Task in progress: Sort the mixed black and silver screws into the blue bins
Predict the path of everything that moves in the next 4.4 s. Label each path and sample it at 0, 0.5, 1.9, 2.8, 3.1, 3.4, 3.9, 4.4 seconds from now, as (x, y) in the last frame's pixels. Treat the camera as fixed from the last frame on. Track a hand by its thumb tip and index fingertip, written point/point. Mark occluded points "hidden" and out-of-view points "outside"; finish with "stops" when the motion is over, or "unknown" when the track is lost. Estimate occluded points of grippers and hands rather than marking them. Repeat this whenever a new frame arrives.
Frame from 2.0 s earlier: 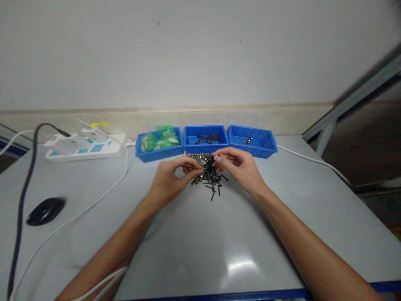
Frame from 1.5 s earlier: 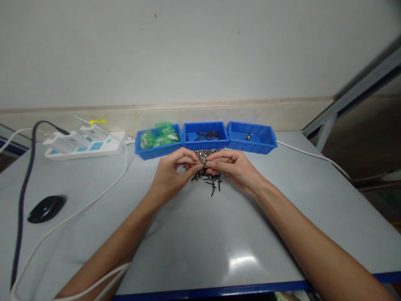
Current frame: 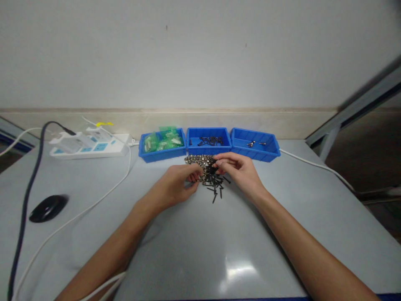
left hand: (195, 182)/(201, 180) (206, 176)/(201, 171) (203, 169)/(203, 163) (204, 171)/(200, 158) (203, 168)/(201, 163) (204, 169)/(203, 161) (207, 174)/(203, 164) (199, 180)/(203, 183)
right hand: (216, 164)/(213, 159) (208, 174)/(207, 170) (209, 171)/(207, 165) (211, 170)/(209, 165) (212, 169)/(210, 164) (210, 171)/(208, 166) (209, 176)/(207, 170) (245, 149)/(248, 134)

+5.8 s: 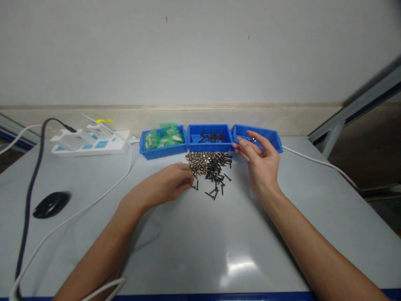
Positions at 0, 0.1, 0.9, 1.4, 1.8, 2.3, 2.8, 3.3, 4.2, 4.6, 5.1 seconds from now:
black screw: (197, 185) (197, 185) (197, 185) (199, 172) (205, 174) hidden hidden hidden hidden hidden hidden
black screw: (209, 195) (209, 195) (209, 195) (209, 195) (209, 195) (209, 195) (204, 171) hidden hidden hidden hidden
black screw: (216, 196) (216, 196) (216, 196) (216, 196) (216, 196) (216, 196) (216, 196) (216, 196) (216, 196) (216, 196) (214, 186)
left hand: (189, 183)/(191, 189) (190, 180)/(194, 185) (200, 191)/(200, 183) (193, 177)/(199, 176) (202, 176)/(197, 167) (201, 197)/(206, 197) (199, 171)/(201, 170) (210, 184)/(209, 183) (208, 172)/(204, 168) (212, 179)/(208, 175) (214, 188)/(215, 189)
right hand: (240, 141)/(247, 132) (235, 144)/(239, 137) (211, 168)/(209, 155) (215, 162)/(212, 150) (208, 179)/(203, 172) (217, 160)/(218, 135) (210, 169)/(208, 166) (213, 165)/(212, 161) (209, 172)/(206, 169) (213, 171)/(213, 170) (225, 155)/(227, 132)

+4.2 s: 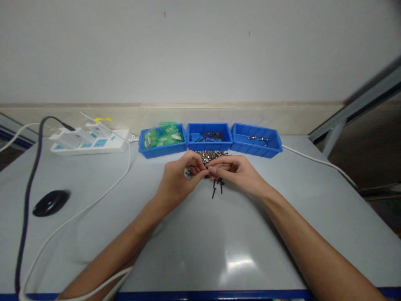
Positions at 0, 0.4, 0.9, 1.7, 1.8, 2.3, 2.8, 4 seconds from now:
black screw: (213, 194) (213, 194) (212, 185) (210, 170) (213, 167) hidden hidden hidden
left hand: (207, 171)/(203, 167) (212, 178)/(207, 175) (214, 187)/(214, 188) (211, 173)/(209, 169) (212, 171)/(208, 168) (216, 182)/(212, 182) (215, 185)/(217, 185) (197, 185)/(198, 187)
right hand: (208, 171)/(205, 168) (212, 170)/(213, 169) (224, 154)/(227, 131) (219, 158)/(217, 148) (215, 163)/(212, 155) (216, 159)/(214, 151) (226, 152)/(228, 128) (223, 156)/(226, 130)

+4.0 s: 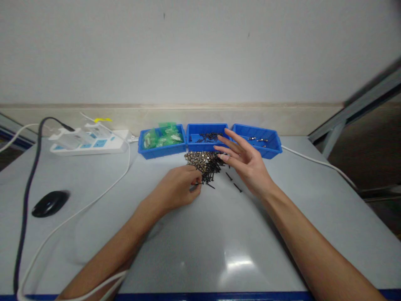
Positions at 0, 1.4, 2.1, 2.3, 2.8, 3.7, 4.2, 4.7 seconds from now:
black screw: (211, 186) (223, 199) (207, 169) (211, 169) hidden hidden hidden hidden
black screw: (237, 187) (237, 187) (237, 187) (237, 187) (237, 187) (237, 187) (237, 187) (225, 169)
black screw: (229, 176) (229, 176) (229, 176) (229, 176) (229, 176) (225, 165) hidden hidden
left hand: (196, 186)/(197, 188) (223, 196)/(220, 198) (202, 168)/(201, 165) (205, 172)/(203, 169) (203, 171)/(202, 174) (205, 173)/(207, 174) stops
right hand: (221, 157)/(225, 131) (223, 157)/(223, 134) (212, 172)/(209, 165) (210, 170)/(212, 167) (225, 166)/(223, 158) (224, 164)/(225, 161) (229, 160)/(228, 154) (228, 174)/(221, 171)

